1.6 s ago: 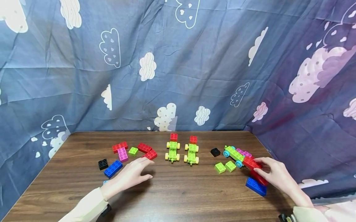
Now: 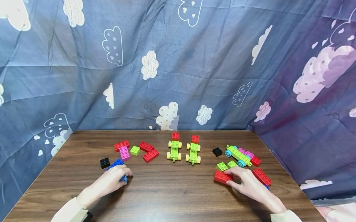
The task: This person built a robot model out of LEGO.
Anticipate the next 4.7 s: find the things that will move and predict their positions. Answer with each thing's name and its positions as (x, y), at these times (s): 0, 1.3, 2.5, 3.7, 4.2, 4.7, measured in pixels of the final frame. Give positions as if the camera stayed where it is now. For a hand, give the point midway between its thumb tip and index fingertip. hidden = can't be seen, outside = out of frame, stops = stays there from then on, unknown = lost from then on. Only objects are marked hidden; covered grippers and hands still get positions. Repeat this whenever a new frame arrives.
red 2x4 brick: (223, 178) (220, 183) (215, 182) (195, 179) (192, 178) (189, 176)
light blue 2x4 plate: (123, 179) (148, 185) (164, 186) (179, 183) (179, 181) (179, 179)
left hand: (134, 180) (155, 184) (163, 184) (177, 182) (178, 181) (178, 179)
right hand: (230, 178) (226, 184) (220, 181) (200, 179) (196, 178) (193, 175)

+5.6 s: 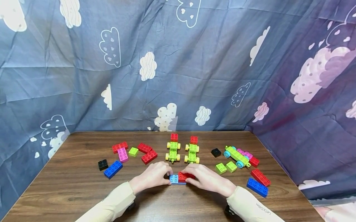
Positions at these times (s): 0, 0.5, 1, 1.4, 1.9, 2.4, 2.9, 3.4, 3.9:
left hand: (177, 180) (177, 180) (177, 180) (177, 180) (177, 180) (177, 180) (163, 160) (158, 164) (158, 163)

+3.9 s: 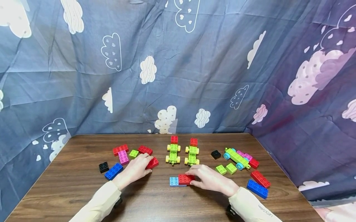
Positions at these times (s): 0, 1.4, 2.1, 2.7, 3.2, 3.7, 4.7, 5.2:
red 2x4 brick: (151, 163) (158, 172) (167, 176) (171, 178) stops
left hand: (158, 165) (166, 172) (175, 177) (178, 179) stops

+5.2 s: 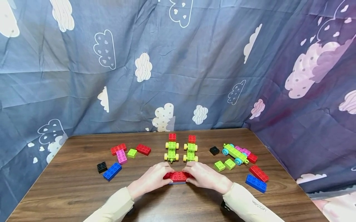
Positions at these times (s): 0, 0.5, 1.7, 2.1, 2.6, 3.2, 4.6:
red 2x4 brick: (185, 176) (185, 177) (192, 180) (192, 179) (192, 180) (194, 179) (192, 145)
light blue 2x4 plate: (177, 183) (177, 183) (184, 186) (184, 186) (184, 186) (186, 187) (185, 151)
red 2x4 brick: (170, 176) (169, 177) (177, 180) (177, 180) (176, 180) (178, 181) (177, 144)
green car base with yellow wheels and red block: (172, 150) (172, 150) (172, 150) (172, 150) (171, 155) (168, 159) (168, 160)
left hand: (179, 177) (174, 177) (177, 136) (177, 137) (176, 142) (172, 145) (171, 146)
right hand: (191, 177) (190, 178) (194, 180) (194, 180) (195, 180) (196, 179) (195, 144)

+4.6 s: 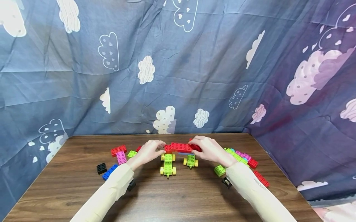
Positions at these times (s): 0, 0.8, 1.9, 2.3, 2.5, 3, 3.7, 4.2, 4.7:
right hand: (196, 147) (189, 145) (188, 145) (189, 145) (190, 144) (203, 140) (201, 145) stops

